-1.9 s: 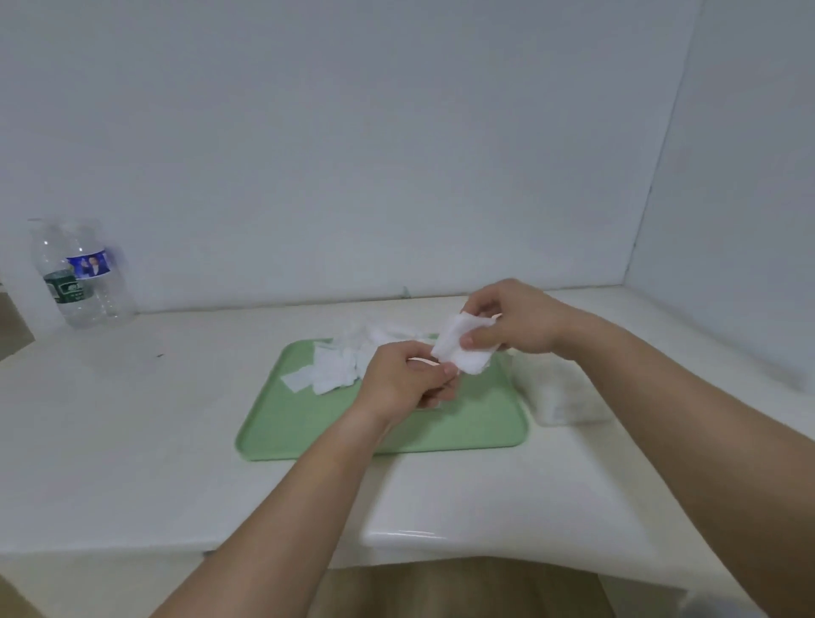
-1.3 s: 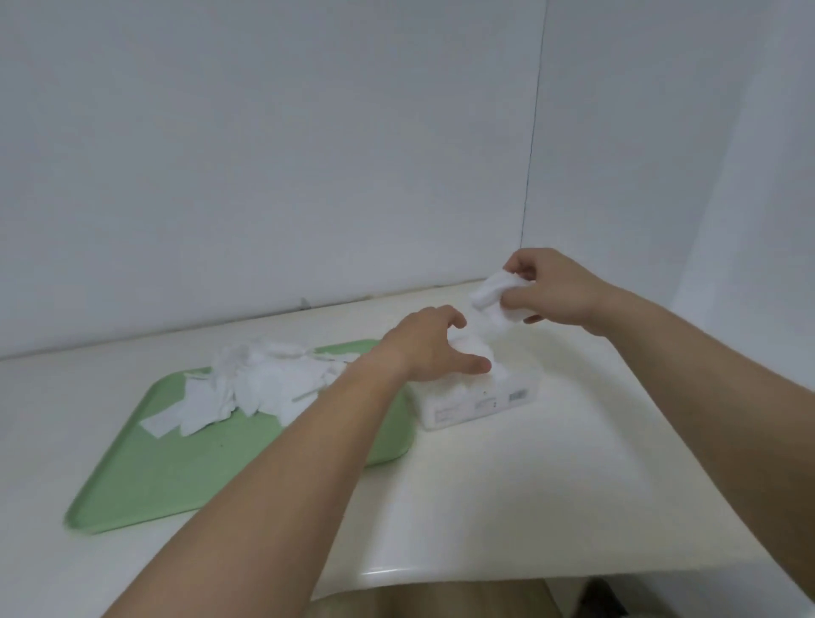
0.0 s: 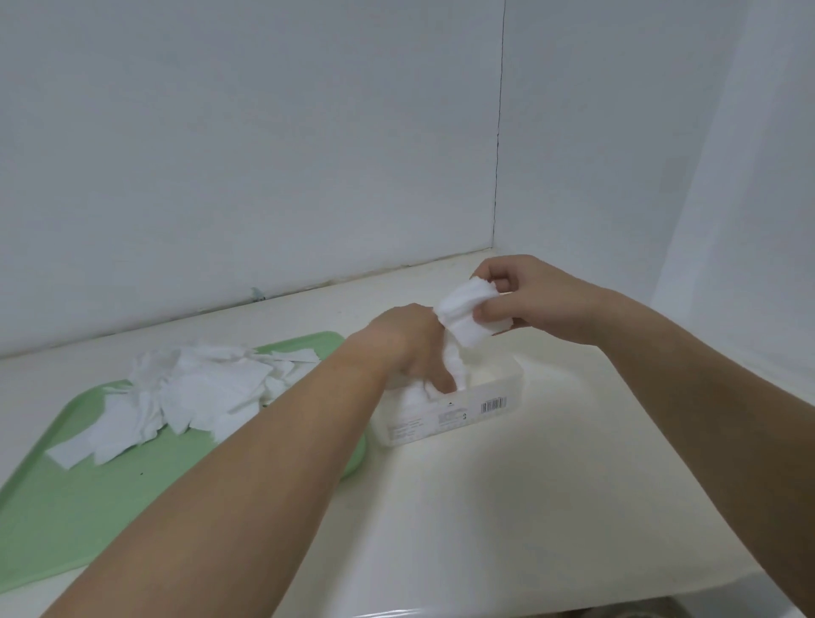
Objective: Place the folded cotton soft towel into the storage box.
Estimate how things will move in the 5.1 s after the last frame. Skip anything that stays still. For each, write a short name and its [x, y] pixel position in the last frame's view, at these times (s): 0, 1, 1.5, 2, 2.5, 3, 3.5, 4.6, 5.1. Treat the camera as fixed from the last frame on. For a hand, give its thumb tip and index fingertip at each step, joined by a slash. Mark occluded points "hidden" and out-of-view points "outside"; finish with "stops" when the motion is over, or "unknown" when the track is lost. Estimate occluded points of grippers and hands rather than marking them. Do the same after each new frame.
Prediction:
stack of white folded cotton towels: [469, 313] [447, 358] hidden hidden hidden hidden hidden hidden hidden
stack of white folded cotton towels: hidden hidden hidden hidden hidden [223, 343] [173, 370] [171, 366] [189, 362]
left hand: [450, 387]/[438, 355] [443, 362]/[437, 347] [388, 328]/[384, 315] [166, 405]/[183, 404] [165, 401]/[171, 389] [193, 345]/[195, 325] [161, 361]/[160, 357] [158, 364]/[163, 359] [178, 363]/[194, 357]
right hand: [479, 316]/[471, 302] [448, 380]/[437, 374] [424, 342]/[416, 354] [270, 388]/[250, 400] [231, 395]/[239, 364] [243, 334]/[228, 336] [229, 373]/[235, 360] [246, 352]/[241, 362] [198, 355]/[196, 361]

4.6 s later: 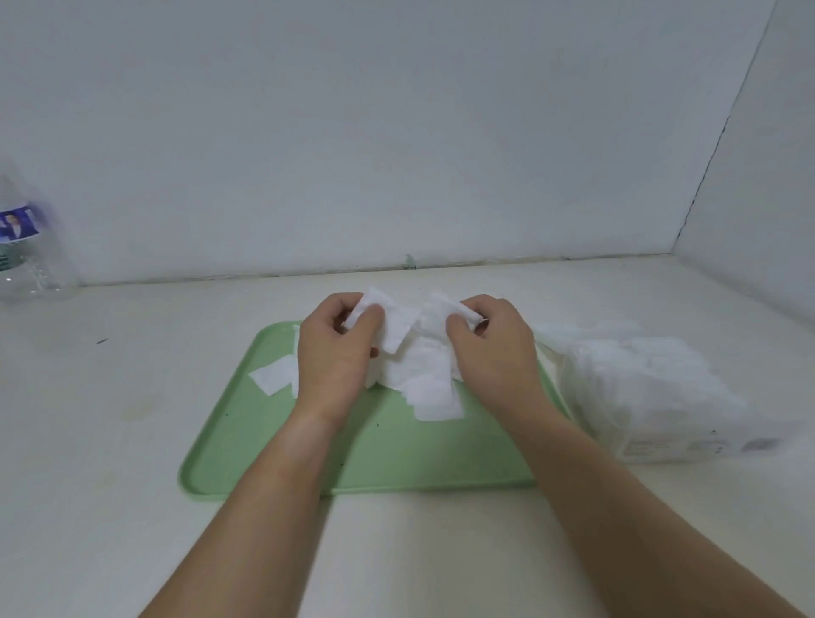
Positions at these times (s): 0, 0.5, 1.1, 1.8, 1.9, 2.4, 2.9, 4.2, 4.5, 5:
stack of white folded cotton towels: [386, 319] [408, 318] [420, 333] [214, 319] [208, 326] [205, 338] [230, 330] [263, 329] [236, 335] [241, 338]
white cotton towel square: [271, 376] [271, 376] [271, 376] [271, 376] [271, 376] [256, 382] [306, 321] hidden hidden hidden
left hand: [375, 314]/[379, 310] [394, 317]/[405, 313] [412, 316]/[420, 323] [208, 319]/[213, 314] [198, 326]/[206, 323] [194, 340]/[198, 338] [217, 330]/[214, 325] [252, 327]/[250, 323] [221, 336]/[219, 331] [227, 338]/[228, 333]
right hand: [458, 319]/[452, 329] [426, 312]/[419, 319] [425, 322]/[438, 341] [312, 338]/[288, 339] [275, 356]/[262, 352] [273, 375]/[277, 378] [314, 328]/[306, 316] [327, 314]/[330, 326] [298, 376]/[311, 348] [312, 344]/[313, 347]

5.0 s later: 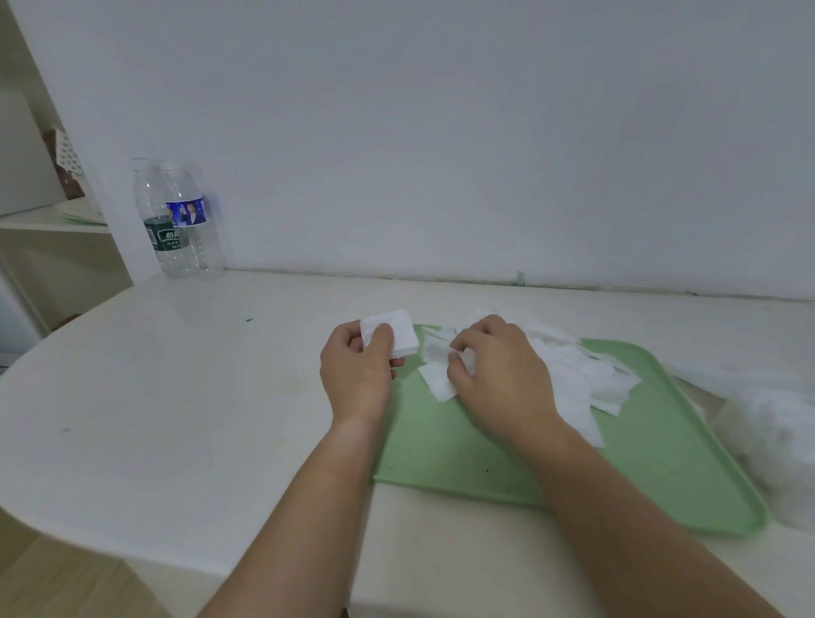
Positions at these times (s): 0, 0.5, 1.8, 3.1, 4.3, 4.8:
stack of white folded cotton towels: [391, 334] [428, 336] [432, 335] [451, 340] [537, 368] outside
left hand: [381, 332]/[379, 327] [423, 331]/[421, 325] [427, 332]/[431, 330] [441, 335]/[451, 332] [545, 392]/[517, 345] outside
right hand: [457, 348]/[453, 352] [497, 329]/[485, 321] [477, 332]/[490, 342] [467, 336]/[472, 331] [553, 383]/[531, 352] outside

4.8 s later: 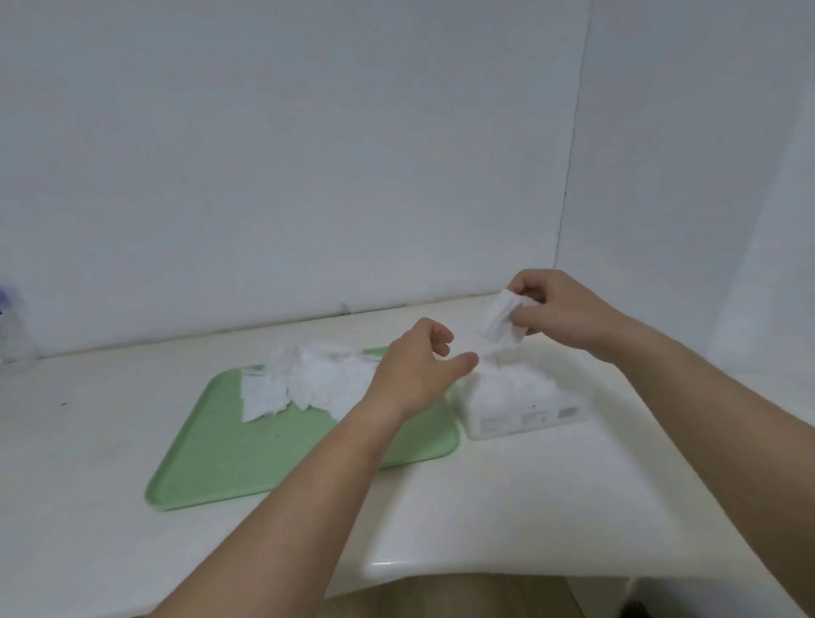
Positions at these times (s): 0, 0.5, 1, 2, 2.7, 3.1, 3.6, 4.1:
stack of white folded cotton towels: [504, 317] [559, 341] [556, 368] hidden hidden hidden hidden hidden
stack of white folded cotton towels: hidden hidden hidden hidden hidden [334, 326] [266, 337] [256, 348]
left hand: [476, 354]/[452, 338] [554, 390]/[514, 340] [535, 386]/[517, 348] [530, 364]/[504, 335] [270, 352]/[282, 347] [292, 340]/[295, 327] [260, 330]/[258, 327] [250, 339]/[248, 337]
right hand: [518, 322]/[506, 313] [570, 341]/[561, 329] [562, 362]/[552, 354] [546, 331]/[533, 335] [340, 354]/[342, 337] [346, 318]/[344, 320] [366, 318]/[356, 311] [341, 334]/[342, 339]

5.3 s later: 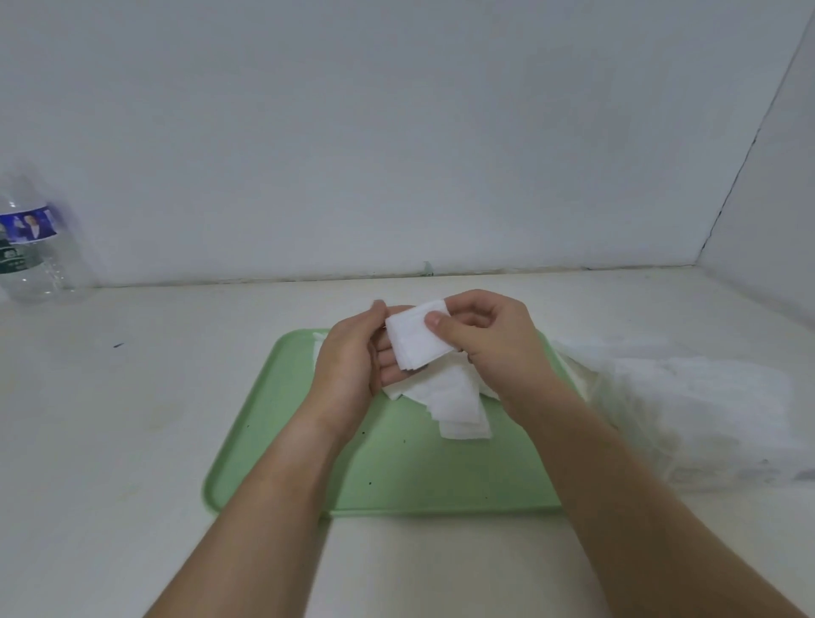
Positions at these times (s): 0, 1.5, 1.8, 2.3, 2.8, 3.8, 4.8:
stack of white folded cotton towels: [418, 335] [316, 325] [348, 320] [398, 341] [403, 343] [378, 317] [294, 341]
left hand: [389, 306]/[425, 320] [310, 321]/[286, 313] [345, 318]/[333, 304] [392, 336]/[398, 320] [412, 340]/[404, 317] [375, 313]/[365, 300] [288, 336]/[287, 321]
right hand: [431, 318]/[439, 314] [397, 396]/[401, 401] [422, 334]/[417, 349] [446, 325]/[430, 335] [434, 350]/[423, 329] [413, 310]/[435, 321] [396, 320]/[388, 337]

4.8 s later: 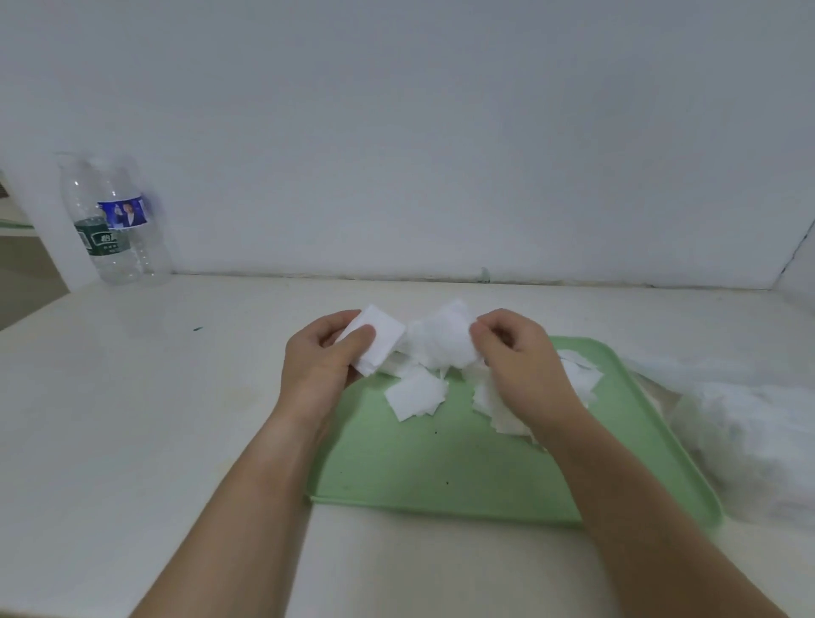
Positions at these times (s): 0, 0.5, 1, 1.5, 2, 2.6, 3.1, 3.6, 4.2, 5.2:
stack of white folded cotton towels: [373, 338] [413, 360] [433, 378] [434, 378] [399, 339] [431, 368] [419, 358] [359, 338] [364, 342] [421, 358]
small bunch of white cotton squares: [415, 394] [415, 394] [415, 394] [415, 394] [415, 394] [415, 394] [415, 394] [398, 405] [421, 384] [426, 462]
left hand: [369, 333]/[367, 318] [414, 348]/[415, 333] [431, 376]/[435, 356] [416, 332]/[442, 354] [388, 327]/[396, 318] [417, 349]/[432, 345] [411, 350]/[415, 333] [342, 334]/[345, 320] [347, 337]/[353, 327] [414, 360]/[417, 337]
right hand: [477, 325]/[468, 341] [472, 320]/[459, 312] [442, 359]/[450, 340] [439, 361]/[450, 346] [448, 356]/[454, 327] [447, 354]/[449, 324] [450, 343]/[463, 327] [403, 408]/[402, 377] [442, 352]/[437, 357] [440, 355]/[446, 333]

